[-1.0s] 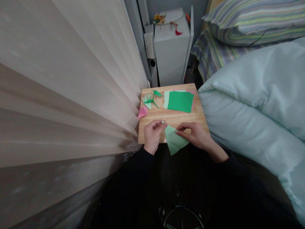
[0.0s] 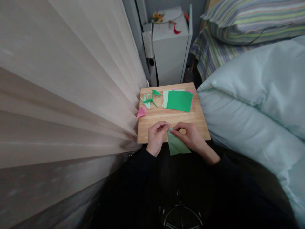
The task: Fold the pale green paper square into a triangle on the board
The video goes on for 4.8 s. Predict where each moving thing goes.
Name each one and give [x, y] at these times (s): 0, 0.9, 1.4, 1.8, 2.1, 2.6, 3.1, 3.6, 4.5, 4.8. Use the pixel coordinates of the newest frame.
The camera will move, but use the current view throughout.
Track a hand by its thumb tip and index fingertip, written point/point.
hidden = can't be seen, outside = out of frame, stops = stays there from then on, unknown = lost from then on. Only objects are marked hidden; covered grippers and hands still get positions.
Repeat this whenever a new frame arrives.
pale green creased origami paper: [176, 143] [174, 144] [172, 146] [173, 147] [175, 145] [177, 142] [178, 142] [177, 143] [171, 148] [170, 144]
left hand: [170, 125]/[169, 125] [172, 125]/[170, 128] [173, 125]/[173, 129] [174, 127]/[174, 130] [174, 127]/[174, 130] [176, 129]/[176, 131] [177, 129]/[176, 133] [175, 131]/[175, 134] [173, 135]/[174, 138] [171, 132]/[171, 135]
right hand: [171, 130]/[172, 134] [172, 129]/[173, 133] [173, 127]/[174, 129] [172, 128]/[175, 129] [175, 125]/[177, 127] [179, 122]/[182, 126] [175, 125]/[184, 131] [186, 116]/[188, 117] [181, 132]/[181, 135] [186, 122]/[187, 124]

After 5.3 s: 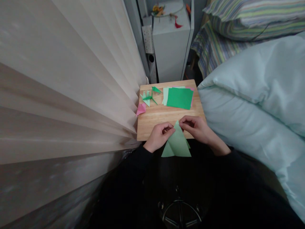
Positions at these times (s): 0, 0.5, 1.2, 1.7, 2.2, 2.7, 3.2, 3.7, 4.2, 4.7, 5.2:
pale green creased origami paper: [176, 143] [174, 146] [175, 144] [182, 136] [179, 135] [169, 124] [177, 121] [173, 124] [173, 126] [173, 128] [172, 115]
left hand: [176, 129]/[173, 133] [177, 130]/[174, 133] [176, 129]/[174, 132] [177, 131]/[173, 135] [175, 124]/[180, 128] [169, 121]/[168, 113] [161, 116]/[155, 108] [164, 122]/[164, 119] [167, 123]/[166, 122] [172, 126]/[175, 130] [165, 118]/[159, 114]
right hand: [178, 125]/[179, 128] [175, 128]/[177, 129] [175, 125]/[177, 127] [185, 117]/[190, 120] [188, 114]/[190, 117] [183, 117]/[182, 109] [189, 114]/[196, 104] [187, 115]/[197, 101] [179, 124]/[178, 127] [175, 128]/[175, 130] [184, 116]/[183, 118]

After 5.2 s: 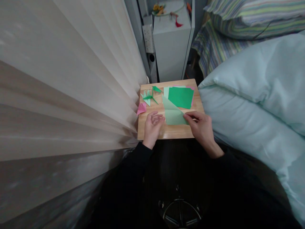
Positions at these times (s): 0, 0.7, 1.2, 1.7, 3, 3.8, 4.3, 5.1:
pale green creased origami paper: [172, 114] [171, 124] [176, 120] [169, 117] [173, 113] [171, 121] [169, 122] [173, 117]
left hand: [165, 117]/[159, 113] [162, 123]/[165, 119] [167, 123]/[158, 108] [163, 121]/[163, 115] [170, 122]/[164, 114] [164, 118]/[167, 118] [174, 125]/[170, 119] [172, 122]/[166, 106]
right hand: [184, 115]/[183, 117] [182, 117]/[183, 112] [186, 116]/[187, 116] [180, 121]/[181, 112] [171, 129]/[174, 118] [178, 120]/[174, 125] [175, 127]/[169, 126] [183, 118]/[182, 116]

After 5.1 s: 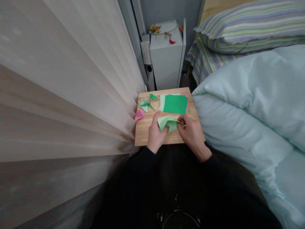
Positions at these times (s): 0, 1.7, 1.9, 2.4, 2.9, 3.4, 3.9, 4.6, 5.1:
pale green creased origami paper: [169, 123] [180, 121] [181, 123] [180, 121] [182, 122] [179, 128] [180, 135] [178, 136] [182, 135]
left hand: [168, 127]/[162, 112] [183, 125]/[178, 124] [180, 124]/[174, 122] [179, 120]/[177, 122] [179, 124]/[178, 119] [184, 125]/[174, 125] [183, 129]/[179, 127] [177, 126]/[178, 122] [179, 125]/[176, 125]
right hand: [178, 123]/[177, 121] [182, 124]/[180, 121] [184, 126]/[184, 125] [180, 124]/[178, 122] [182, 125]/[184, 126] [180, 132]/[183, 131] [178, 127]/[183, 129] [178, 127]/[179, 129] [179, 125]/[180, 124]

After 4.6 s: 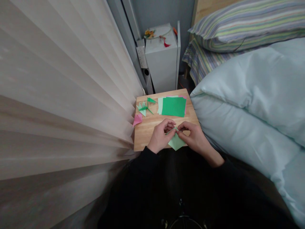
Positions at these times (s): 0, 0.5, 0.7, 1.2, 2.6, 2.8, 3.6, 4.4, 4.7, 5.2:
pale green creased origami paper: [177, 141] [181, 139] [176, 129] [171, 128] [169, 123] [169, 121] [171, 125] [167, 132] [171, 139] [175, 130]
left hand: [175, 130]/[176, 126] [177, 130]/[174, 129] [170, 124]/[166, 123] [166, 125]/[162, 123] [157, 122]/[152, 117] unknown
right hand: [176, 131]/[177, 133] [177, 130]/[179, 128] [183, 121]/[182, 121] [179, 128]/[181, 122] [184, 127]/[186, 120] [179, 130]/[179, 118] [179, 129]/[180, 117] [174, 134]/[177, 134] [174, 140]/[176, 134] [172, 132]/[173, 128]

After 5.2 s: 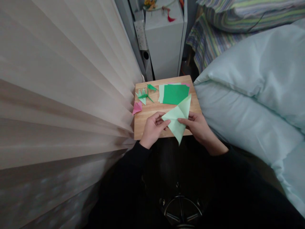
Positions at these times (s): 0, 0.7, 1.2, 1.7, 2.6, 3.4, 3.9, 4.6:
pale green creased origami paper: [178, 118] [176, 121] [176, 123] [173, 121] [172, 120] [174, 124] stops
left hand: [172, 121]/[168, 116] [167, 116]/[165, 116] [168, 117]/[166, 116] [164, 114]/[162, 115] [164, 115]/[163, 117] [167, 118]/[167, 114] stops
right hand: [175, 120]/[176, 116] [171, 122]/[173, 117] [172, 122]/[176, 116] [171, 123]/[173, 120] [171, 123]/[172, 121] [176, 119]/[177, 117] [180, 116]/[181, 115] [181, 115]/[181, 115]

